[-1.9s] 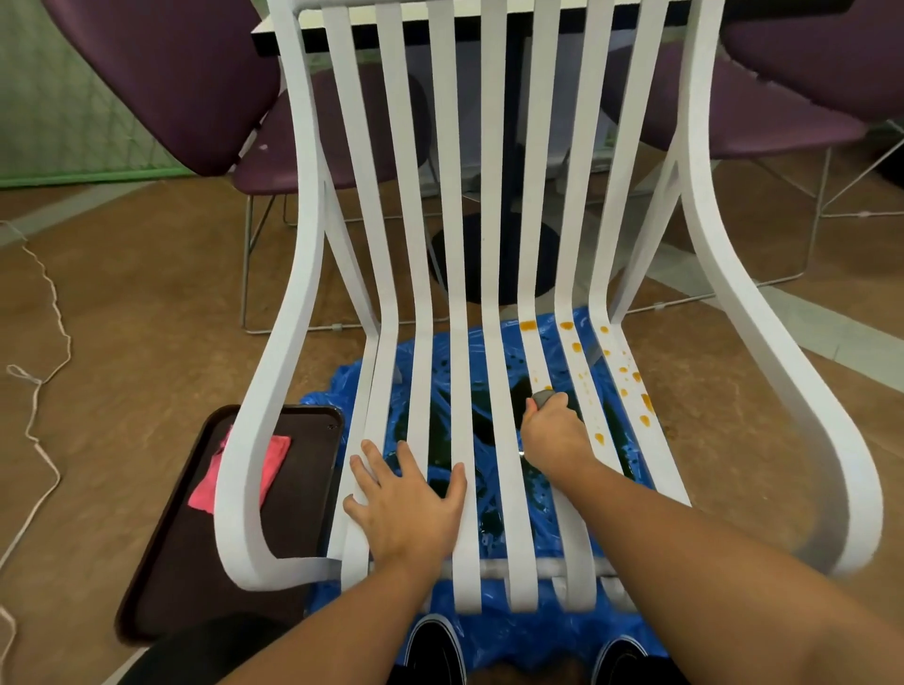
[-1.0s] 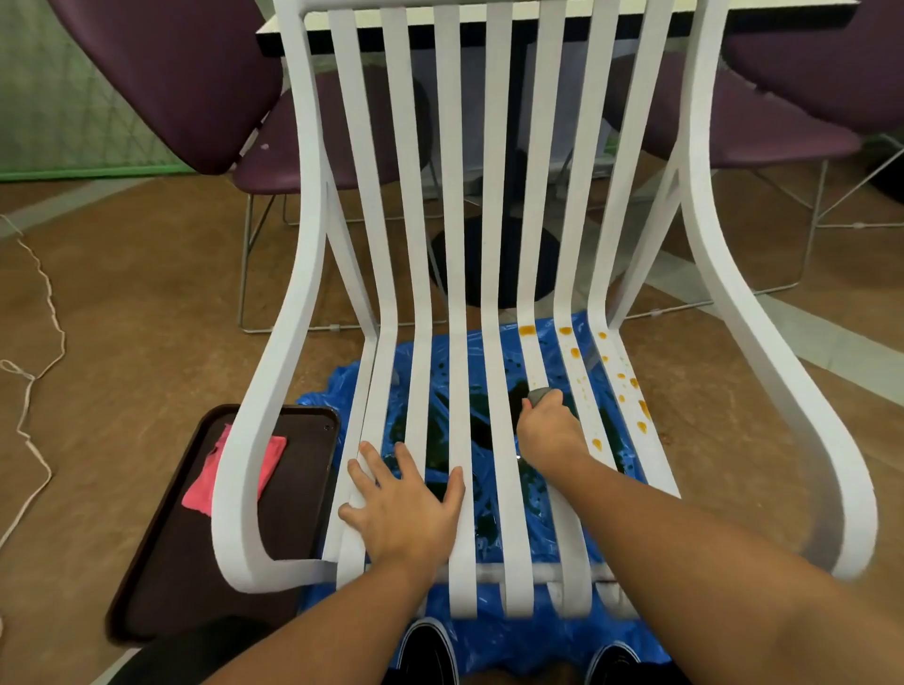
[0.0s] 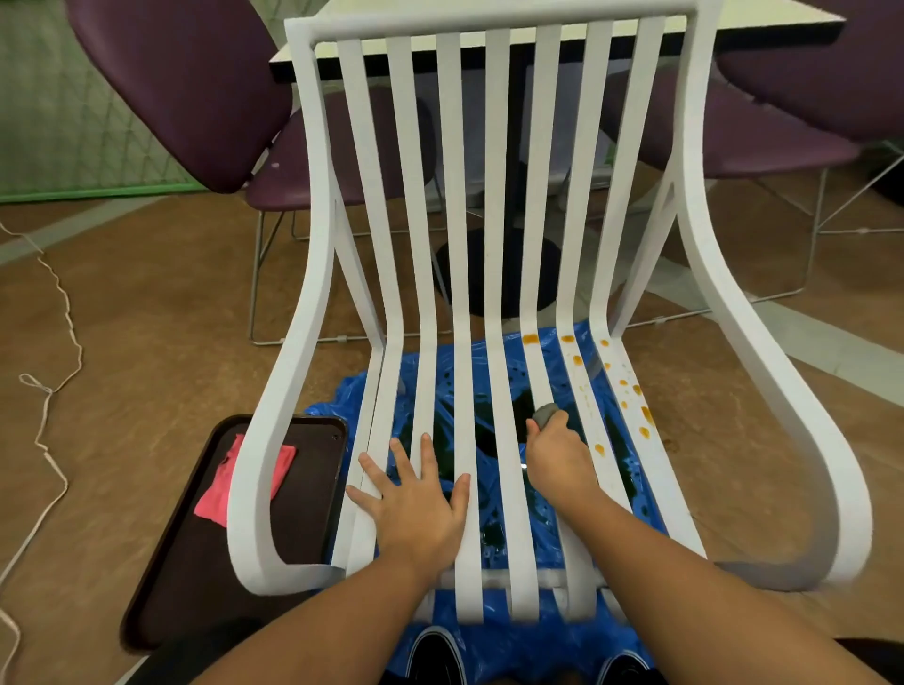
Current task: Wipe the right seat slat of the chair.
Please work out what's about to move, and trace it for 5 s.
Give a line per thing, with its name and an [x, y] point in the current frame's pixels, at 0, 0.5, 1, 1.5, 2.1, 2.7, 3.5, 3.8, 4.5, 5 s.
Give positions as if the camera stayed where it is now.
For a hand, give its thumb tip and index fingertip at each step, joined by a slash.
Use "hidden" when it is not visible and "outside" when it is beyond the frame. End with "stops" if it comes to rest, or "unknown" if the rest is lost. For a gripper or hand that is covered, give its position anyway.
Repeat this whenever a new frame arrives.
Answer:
gray scrubbing sponge: [544, 415] [538, 388] [529, 343] [528, 334] [528, 338] [526, 321] [540, 399] [548, 443] [535, 383] [527, 335]
left hand: [463, 472]/[421, 429] [481, 478]/[422, 432] stops
right hand: [534, 419]/[551, 427] [530, 390]/[545, 399] [521, 347]/[537, 352] [519, 342]/[536, 344] [520, 348]/[540, 348] [517, 323]/[533, 331] [532, 406]/[549, 410] [540, 453]/[559, 454] [531, 401]/[543, 391] [524, 356]/[539, 340]

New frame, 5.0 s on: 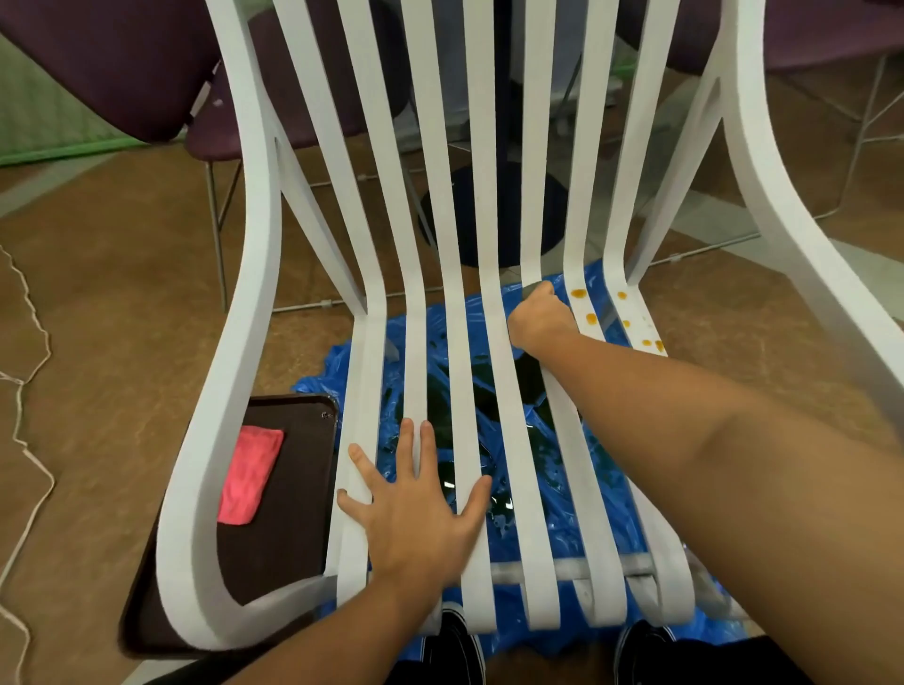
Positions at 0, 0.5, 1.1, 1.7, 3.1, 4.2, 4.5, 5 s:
gray scrubbing sponge: [531, 291] [532, 280] [544, 343] [568, 450] [558, 361] [537, 305] [550, 368] [581, 484]
right hand: [529, 317]/[546, 296] [525, 293]/[537, 292] [541, 355]/[553, 353] [561, 462]/[583, 457] [549, 362]/[556, 376] [529, 316]/[554, 310] [542, 386]/[576, 364] [567, 507]/[594, 498]

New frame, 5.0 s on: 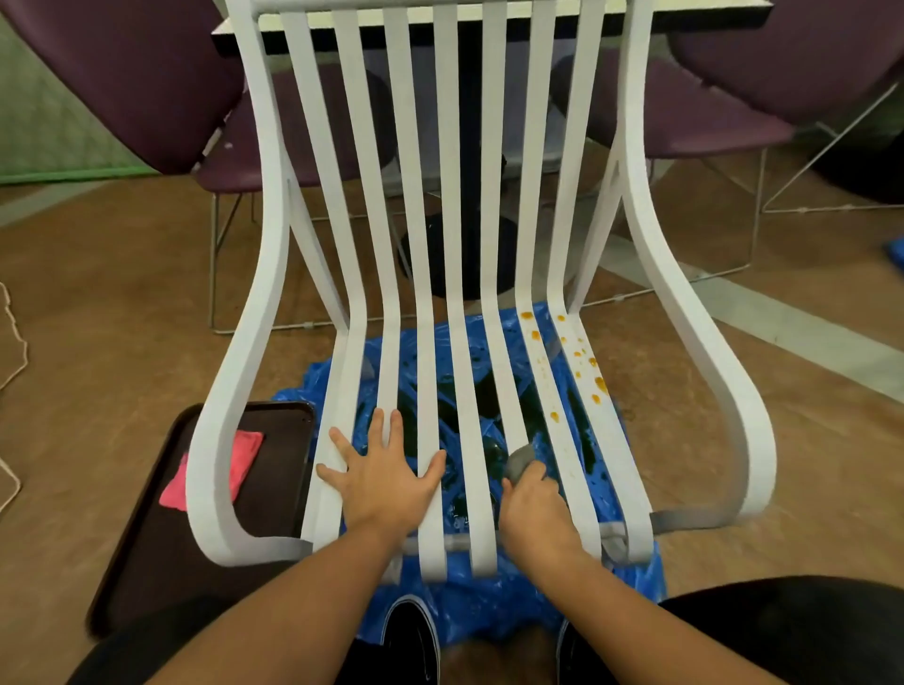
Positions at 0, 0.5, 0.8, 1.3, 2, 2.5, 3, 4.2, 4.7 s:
gray scrubbing sponge: [520, 462] [527, 471] [527, 481] [593, 416] [558, 448] [575, 463] [561, 437] [554, 424] [557, 425]
right hand: [508, 479]/[531, 474] [516, 525]/[528, 530] [542, 536]/[528, 487] [597, 460]/[585, 420] [553, 468]/[584, 450] [563, 487]/[574, 482] [559, 475]/[586, 434] [542, 434]/[583, 413] [549, 428]/[566, 436]

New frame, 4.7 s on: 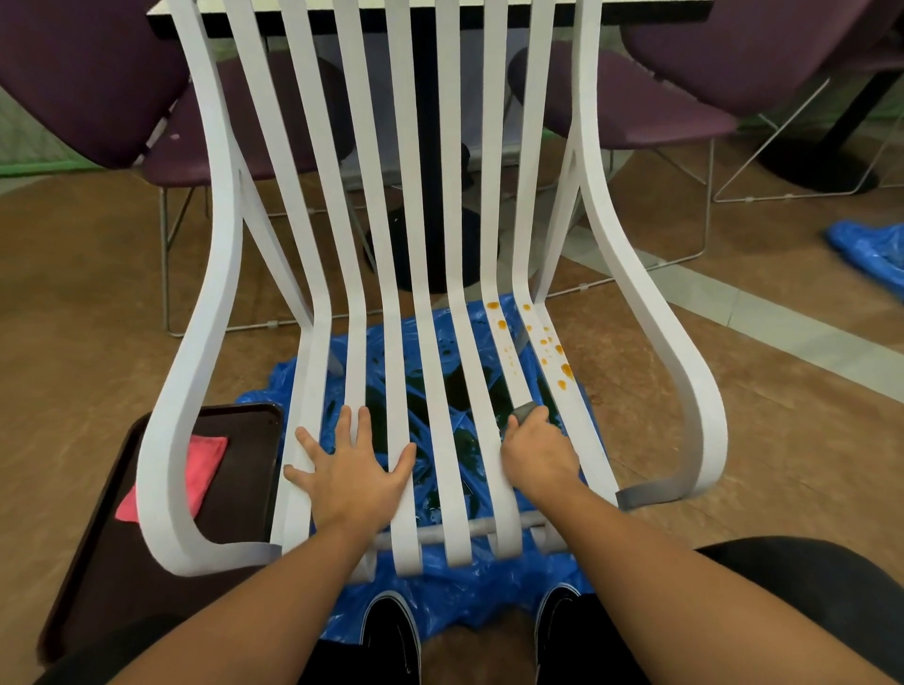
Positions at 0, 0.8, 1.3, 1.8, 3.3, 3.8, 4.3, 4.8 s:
gray scrubbing sponge: [524, 412] [500, 338] [490, 311] [487, 299] [533, 442] [518, 395] [497, 326] [489, 297]
right hand: [516, 416]/[534, 422] [492, 351]/[513, 344] [480, 328]/[497, 320] [477, 324]/[494, 314] [524, 456]/[544, 456] [510, 401]/[525, 407] [491, 331]/[504, 338] [483, 299]/[494, 309]

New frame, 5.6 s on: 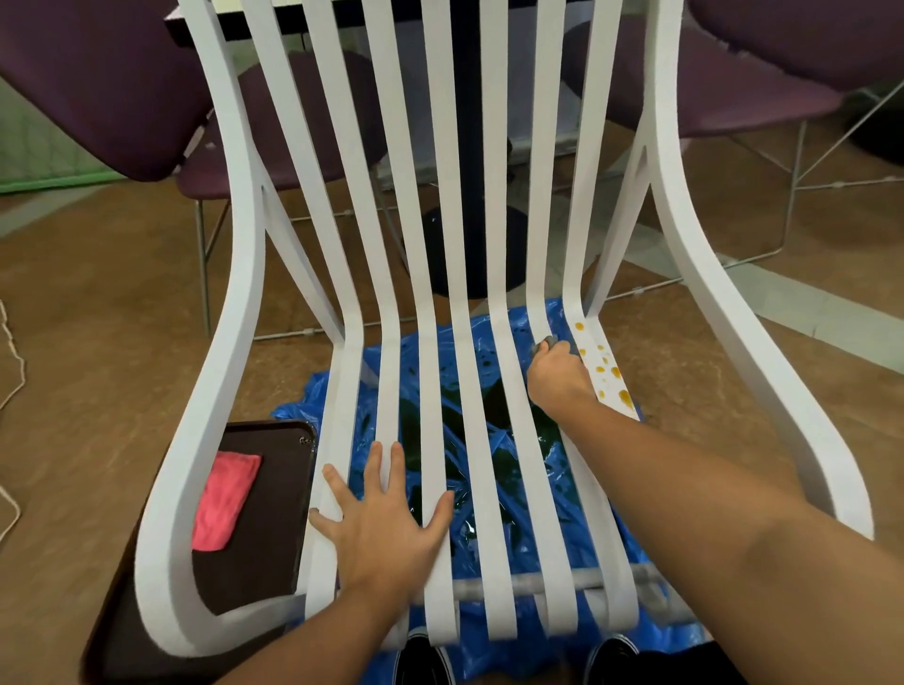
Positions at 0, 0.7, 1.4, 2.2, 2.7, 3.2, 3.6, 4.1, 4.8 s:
gray scrubbing sponge: [545, 343] [587, 476] [572, 425] [548, 356] [537, 322] [565, 418] [594, 512] [603, 504] [684, 451]
right hand: [548, 359]/[556, 344] [580, 484]/[590, 495] [569, 427]/[574, 441] unknown

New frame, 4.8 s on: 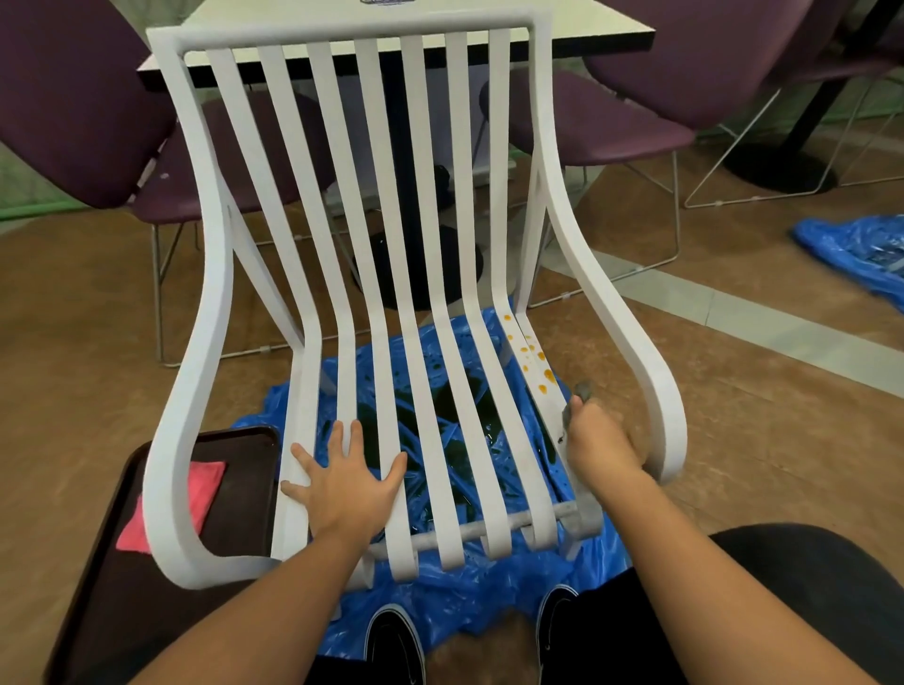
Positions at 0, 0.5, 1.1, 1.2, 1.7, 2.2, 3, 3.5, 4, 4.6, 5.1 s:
gray scrubbing sponge: [581, 395] [553, 423] [537, 379] [537, 378] [548, 402] [538, 380] [527, 360] [514, 329] [505, 307] [504, 306] [519, 343]
right hand: [576, 414]/[582, 412] [555, 422]/[566, 441] [531, 381]/[543, 390] [529, 386]/[540, 392] [551, 404]/[552, 423] [537, 383]/[541, 392] [523, 359]/[531, 374] [510, 325]/[517, 340] [498, 305]/[506, 319] [497, 306]/[508, 317] [513, 343]/[525, 354]

